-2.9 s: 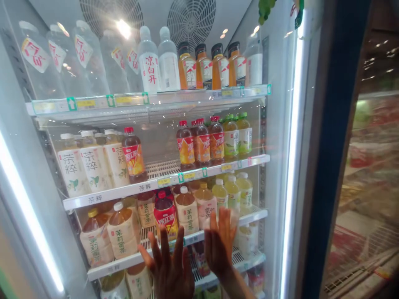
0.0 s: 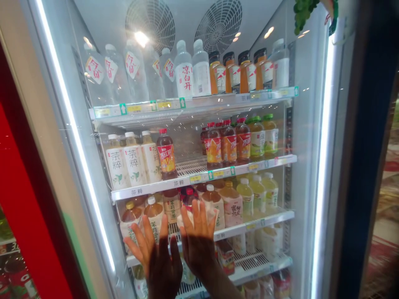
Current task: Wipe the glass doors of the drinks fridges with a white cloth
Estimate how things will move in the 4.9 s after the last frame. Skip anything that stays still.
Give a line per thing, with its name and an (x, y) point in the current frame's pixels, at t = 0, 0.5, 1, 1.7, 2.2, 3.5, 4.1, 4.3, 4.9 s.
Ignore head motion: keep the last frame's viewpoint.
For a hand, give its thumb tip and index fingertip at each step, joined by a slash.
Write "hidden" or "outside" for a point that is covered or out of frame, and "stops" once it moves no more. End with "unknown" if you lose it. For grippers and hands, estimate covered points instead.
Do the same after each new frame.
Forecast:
white cloth: (198, 218) (219, 212) (279, 173) (323, 194) (316, 176) (175, 151) (214, 192) (235, 152) (302, 184)
left hand: (177, 240)/(166, 221) (187, 230)/(188, 211) (233, 205)/(241, 187) (280, 197)/(299, 178) (260, 196)/(277, 177) (151, 189)/(142, 167) (175, 195)/(171, 174) (195, 190)/(196, 169) (262, 198)/(272, 178)
right hand: (184, 222)/(182, 204) (205, 217)/(200, 198) (258, 181)/(270, 163) (301, 193)/(316, 177) (293, 181)/(310, 163) (162, 165)/(159, 140) (197, 192)/(198, 171) (218, 173)/(225, 151) (280, 188)/(289, 170)

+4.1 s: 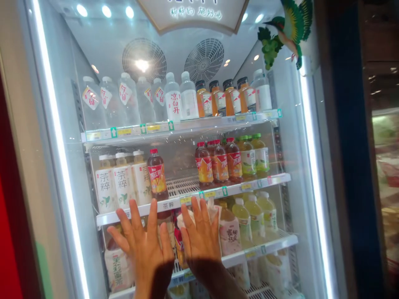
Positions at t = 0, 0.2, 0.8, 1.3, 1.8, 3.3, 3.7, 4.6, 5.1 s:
white cloth: (199, 218) (220, 175) (294, 207) (304, 197) (269, 204) (208, 254) (238, 239) (306, 218) (296, 201)
left hand: (160, 221)/(153, 200) (181, 215)/(179, 194) (254, 222)/(260, 202) (264, 230)/(271, 208) (234, 247)/(237, 223) (167, 266)/(160, 243) (200, 249)/(196, 228) (265, 236)/(271, 214) (261, 239)/(267, 217)
right hand: (184, 216)/(182, 196) (205, 197)/(208, 175) (273, 211)/(278, 192) (285, 211)/(295, 192) (253, 220)/(263, 201) (192, 261)/(189, 240) (224, 250)/(220, 231) (288, 227)/(294, 209) (282, 218)/(290, 200)

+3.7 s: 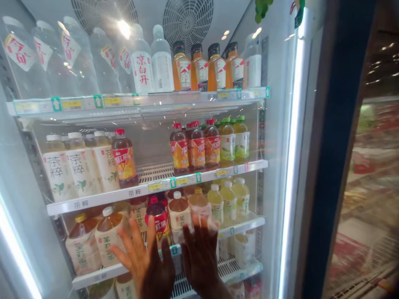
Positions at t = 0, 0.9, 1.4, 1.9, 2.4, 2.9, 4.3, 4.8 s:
white cloth: (201, 228) (270, 206) (264, 189) (260, 193) (270, 218) (291, 193) (241, 192) (187, 224)
left hand: (160, 239)/(152, 220) (229, 224)/(236, 203) (225, 226)/(232, 206) (227, 229)/(225, 210) (224, 225)/(228, 206) (225, 224)/(232, 207) (202, 236)/(207, 215) (147, 244)/(141, 226)
right hand: (187, 238)/(182, 221) (253, 214)/(260, 198) (248, 206)/(258, 189) (245, 211)/(252, 194) (255, 219)/(259, 203) (273, 203)/(286, 188) (225, 211)/(233, 193) (171, 230)/(168, 214)

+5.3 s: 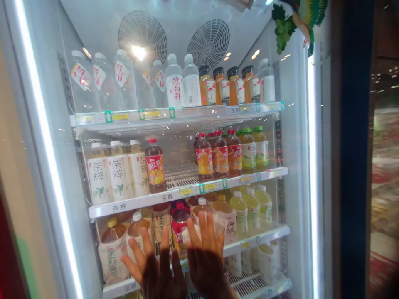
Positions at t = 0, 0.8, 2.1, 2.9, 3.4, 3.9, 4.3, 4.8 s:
white cloth: (223, 225) (218, 222) (312, 183) (272, 194) (231, 214) (182, 238) (199, 260) (235, 251)
left hand: (167, 250)/(164, 230) (179, 247)/(176, 228) (261, 225)/(272, 205) (230, 235)/(235, 210) (173, 254)/(172, 228) unknown

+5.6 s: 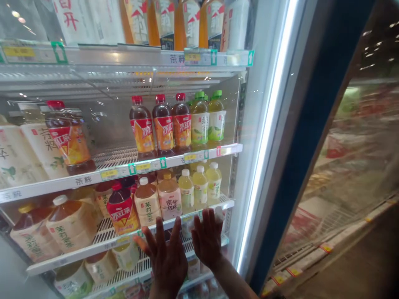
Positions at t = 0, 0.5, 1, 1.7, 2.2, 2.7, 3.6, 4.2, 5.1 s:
white cloth: (208, 219) (231, 223) (243, 193) (190, 234) (125, 231) (99, 241) (167, 223) (227, 190) (218, 203)
left hand: (174, 239)/(178, 224) (197, 232)/(205, 215) (197, 227)/(204, 210) (136, 246)/(129, 232) (83, 261)/(61, 252) (64, 266)/(34, 261) (129, 243)/(123, 229) (190, 225)/(195, 209) (167, 227)/(170, 211)
right hand: (197, 228)/(197, 217) (221, 224)/(225, 213) (225, 209)/(237, 196) (177, 236)/(181, 226) (113, 244)/(111, 227) (82, 260)/(76, 241) (158, 228)/(151, 215) (213, 205)/(220, 189) (202, 204)/(211, 188)

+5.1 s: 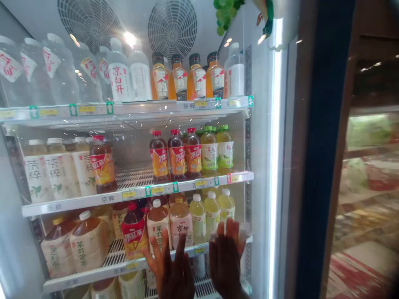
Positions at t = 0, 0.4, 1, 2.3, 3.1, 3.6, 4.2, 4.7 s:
white cloth: (230, 233) (148, 228) (69, 209) (169, 158) (129, 99) (31, 129) (53, 158) (155, 149)
left hand: (178, 253)/(182, 235) (112, 261)/(103, 244) (42, 263)/(15, 248) (132, 208)/(123, 189) (85, 145)/(76, 110) outside (17, 187)/outside (115, 185)/(98, 153)
right hand: (214, 232)/(222, 215) (135, 232)/(133, 212) (61, 229)/(39, 209) (163, 171)/(149, 150) (119, 126)/(98, 96) (20, 149)/outside (45, 166)/(27, 138) (140, 170)/(130, 145)

